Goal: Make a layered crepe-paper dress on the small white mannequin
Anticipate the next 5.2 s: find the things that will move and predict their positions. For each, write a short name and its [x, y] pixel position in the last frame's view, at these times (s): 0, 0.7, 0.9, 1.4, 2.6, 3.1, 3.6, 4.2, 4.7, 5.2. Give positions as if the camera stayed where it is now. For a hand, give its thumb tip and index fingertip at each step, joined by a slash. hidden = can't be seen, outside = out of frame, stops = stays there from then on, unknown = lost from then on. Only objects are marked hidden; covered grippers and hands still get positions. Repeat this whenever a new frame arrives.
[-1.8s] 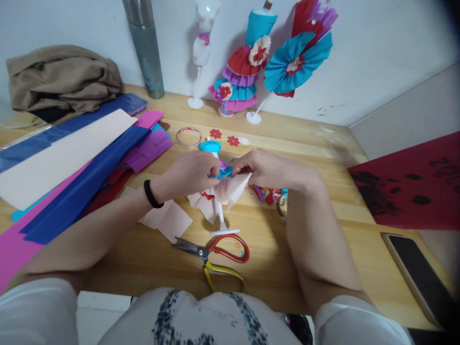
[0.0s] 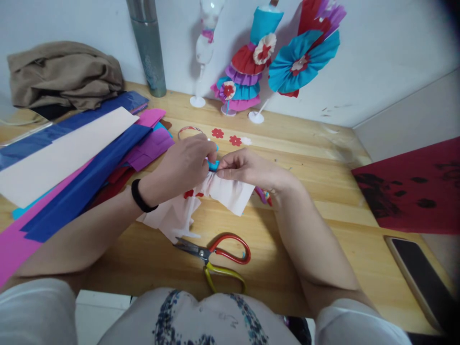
small mannequin with layered crepe-paper dress: [205, 182] [200, 180] [198, 179] [196, 180] [193, 180] [194, 177] stops
left hand: [199, 160]/[209, 163] [194, 192]/[200, 176] [190, 179]/[198, 169] [197, 174]/[195, 174] [196, 165]/[199, 170] [192, 167]/[195, 164] [193, 167]/[193, 165] [196, 171]/[190, 169] [196, 166]/[189, 164] [200, 166]/[193, 167]
right hand: [216, 176]/[224, 180] [201, 172]/[208, 173] [200, 166]/[209, 174] [208, 169]/[202, 161] [200, 161]/[196, 156] [205, 160]/[195, 129] [202, 169]/[195, 156] [199, 165]/[192, 157] [200, 159]/[196, 158] [201, 158]/[199, 156]

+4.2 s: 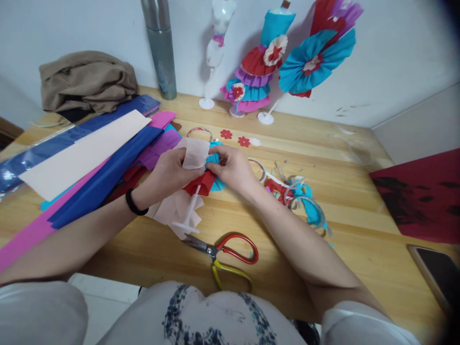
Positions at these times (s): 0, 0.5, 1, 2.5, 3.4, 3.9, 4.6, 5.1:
small mannequin with layered crepe-paper dress: [202, 175] [203, 174] [204, 174] [207, 176] [206, 175] [211, 175] [208, 172] [211, 171]
left hand: [205, 170]/[199, 168] [205, 165]/[198, 163] [209, 166]/[203, 167] [199, 193]/[212, 174] [211, 219]/[216, 216] [206, 194]/[205, 187] [213, 191]/[217, 187] [223, 194]/[226, 191]
right hand: [208, 165]/[201, 157] [209, 159]/[205, 158] [210, 158]/[208, 156] [222, 152]/[216, 146] [227, 176]/[217, 158] unknown

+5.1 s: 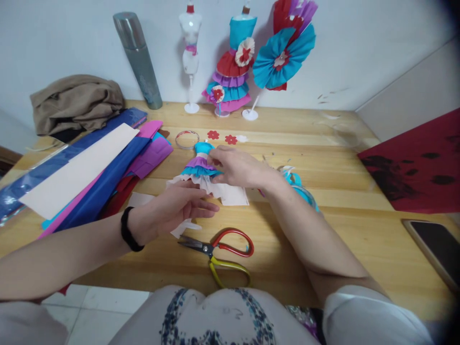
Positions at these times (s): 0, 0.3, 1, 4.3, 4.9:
left hand: [211, 194]/[213, 190] [206, 193]/[208, 192] [192, 188]/[201, 187] [200, 182]/[202, 177] [198, 181]/[202, 176]
right hand: [215, 176]/[213, 170] [214, 168]/[214, 172] [213, 197]/[216, 196] [220, 182]/[222, 193] unknown

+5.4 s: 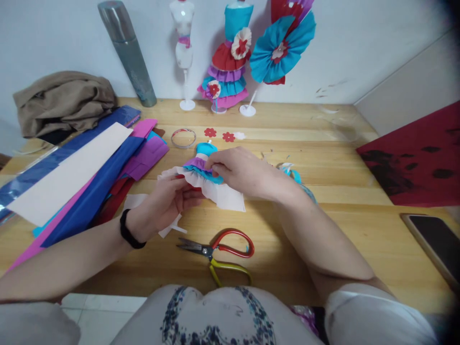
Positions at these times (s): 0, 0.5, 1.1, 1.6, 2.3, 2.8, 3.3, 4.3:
small mannequin with layered crepe-paper dress: [197, 172] [197, 172] [197, 173] [200, 173] [199, 174] [204, 175] [206, 171] [202, 181]
left hand: [195, 181]/[200, 176] [196, 187]/[201, 178] [197, 188]/[203, 181] [196, 191]/[202, 187] [190, 203]/[177, 209] [199, 208]/[179, 222] [215, 193]/[204, 210] [211, 154]/[190, 169]
right hand: [215, 168]/[207, 178] [214, 171]/[202, 180] [209, 174]/[191, 176] [225, 158]/[212, 165] [231, 154]/[221, 157] [236, 147]/[229, 151] [241, 145]/[233, 150] [256, 150]/[250, 155]

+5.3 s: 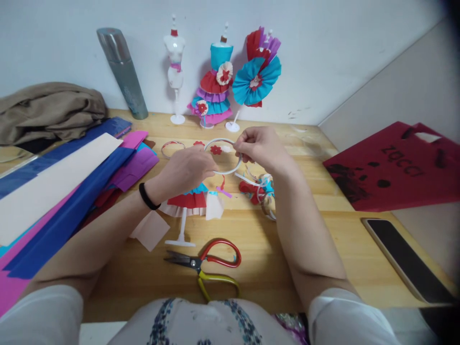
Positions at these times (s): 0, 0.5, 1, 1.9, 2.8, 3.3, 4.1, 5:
thin white tape roll: [222, 156] [201, 129] [190, 108] [218, 167] [214, 164] [214, 162] [223, 152] [227, 136]
left hand: [213, 173]/[215, 176] [201, 143]/[202, 145] [178, 122]/[176, 123] [212, 153]/[212, 156] [199, 151]/[200, 156] [195, 150]/[194, 162] [176, 113]/[179, 140] [191, 135]/[184, 163]
right hand: [233, 145]/[239, 149] [207, 150]/[215, 155] [256, 161]/[249, 161] [227, 156]/[240, 169] [222, 155]/[237, 167] [221, 156]/[235, 168] [229, 138]/[243, 155] [243, 118]/[243, 129]

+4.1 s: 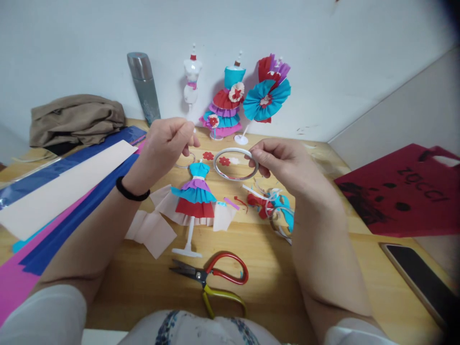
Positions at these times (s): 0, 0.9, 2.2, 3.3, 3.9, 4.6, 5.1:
thin white tape roll: [236, 164] [240, 149] [253, 142] [233, 157] [229, 148] [236, 151] [236, 154]
left hand: [194, 126]/[194, 150] [206, 146]/[197, 172] [250, 204]/[217, 213] [224, 167]/[222, 164] [214, 154]/[213, 153] [211, 157]/[211, 154] [224, 175]/[229, 172]
right hand: [242, 151]/[255, 168] [257, 133]/[256, 144] [277, 127]/[275, 139] [246, 150]/[250, 161] [254, 151]/[246, 150] [230, 164]/[227, 160] [243, 137]/[238, 143]

